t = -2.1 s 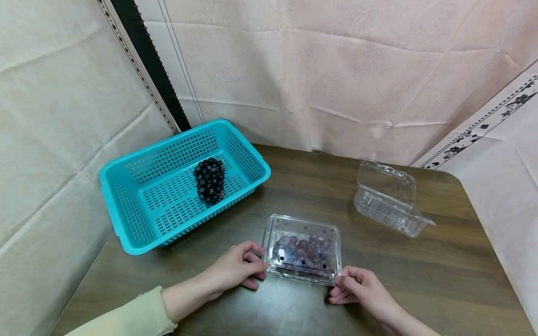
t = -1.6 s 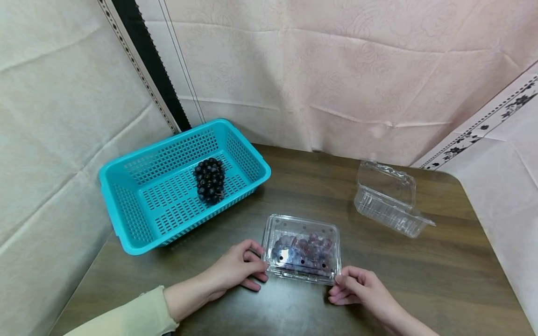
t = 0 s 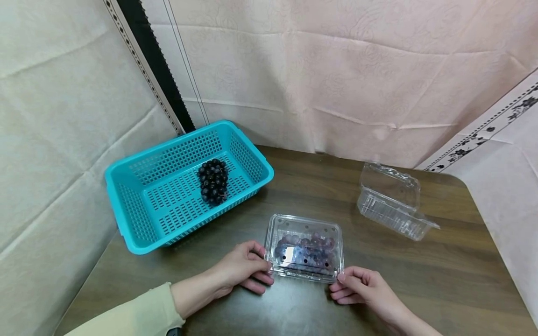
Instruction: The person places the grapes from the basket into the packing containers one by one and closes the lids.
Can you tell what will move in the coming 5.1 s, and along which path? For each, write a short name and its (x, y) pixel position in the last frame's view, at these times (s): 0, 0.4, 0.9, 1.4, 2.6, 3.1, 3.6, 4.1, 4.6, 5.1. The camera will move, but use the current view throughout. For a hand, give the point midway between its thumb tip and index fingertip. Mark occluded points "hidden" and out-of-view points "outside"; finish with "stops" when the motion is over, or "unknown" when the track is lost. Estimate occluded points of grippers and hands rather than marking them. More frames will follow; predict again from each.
clear plastic clamshell container: (393, 203) (393, 203) (393, 203) (393, 203) (393, 203) (391, 208) (389, 213) (385, 214) stops
left hand: (268, 262) (268, 261) (262, 256) (256, 237) (258, 189) (253, 179) (233, 161) (214, 155) (205, 153) (201, 156)
right hand: (336, 282) (336, 281) (348, 271) (368, 248) (430, 206) (425, 220) (421, 229) (415, 236) (408, 239) (406, 239)

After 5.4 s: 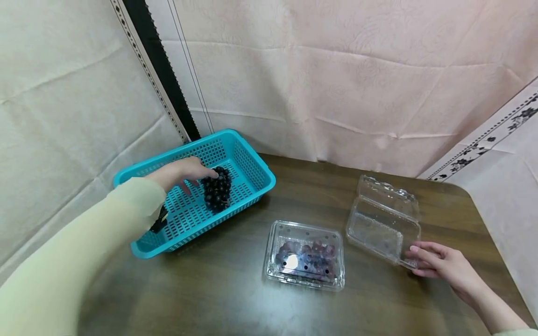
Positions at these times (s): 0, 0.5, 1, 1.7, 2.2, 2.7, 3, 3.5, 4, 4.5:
bunch of black grapes: (217, 189) (217, 189) (219, 187) (221, 186) (222, 185) (223, 183) (225, 184) (223, 183) (222, 172) (217, 158)
left hand: (209, 170) (213, 177) (218, 182) (222, 176) (225, 176) (226, 177) (228, 177) (227, 175) (222, 163) (220, 145)

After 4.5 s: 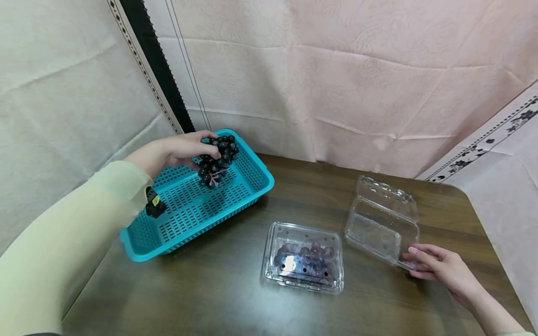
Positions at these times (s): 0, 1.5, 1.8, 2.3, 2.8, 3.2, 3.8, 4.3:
bunch of black grapes: (216, 161) (309, 172) (329, 176) (348, 185) (363, 197) (370, 205) (379, 213) (380, 221)
left hand: (218, 145) (313, 160) (332, 163) (352, 173) (370, 186) (383, 195) (395, 205) (394, 216)

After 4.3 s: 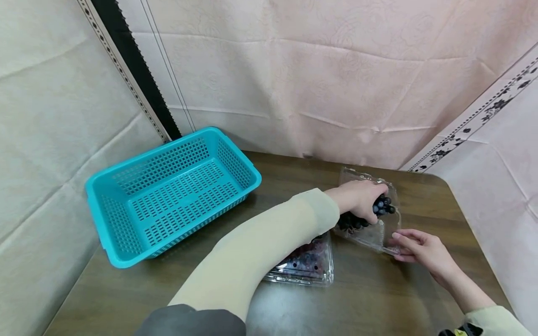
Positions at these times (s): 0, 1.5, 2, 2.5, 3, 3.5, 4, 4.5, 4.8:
bunch of black grapes: (367, 213) (368, 224) (371, 230) (362, 222) stops
clear plastic clamshell container: (372, 217) (370, 212) (368, 211) (367, 212) (365, 213) (365, 213) (365, 212) (364, 209) (365, 205)
left hand: (379, 208) (377, 222) (376, 232) (369, 213) (344, 179) (338, 179) (339, 176) (340, 175) (343, 172)

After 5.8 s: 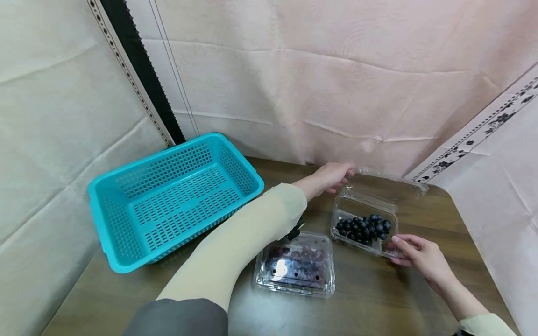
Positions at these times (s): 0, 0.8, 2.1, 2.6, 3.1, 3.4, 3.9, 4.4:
clear plastic clamshell container: (370, 214) (369, 225) stops
left hand: (353, 171) (352, 200) (342, 220) (342, 219) (341, 219) (337, 214) (333, 221) (332, 224)
right hand: (388, 239) (389, 237) (401, 241) (400, 246) (391, 248) (391, 249) (395, 252) (396, 253)

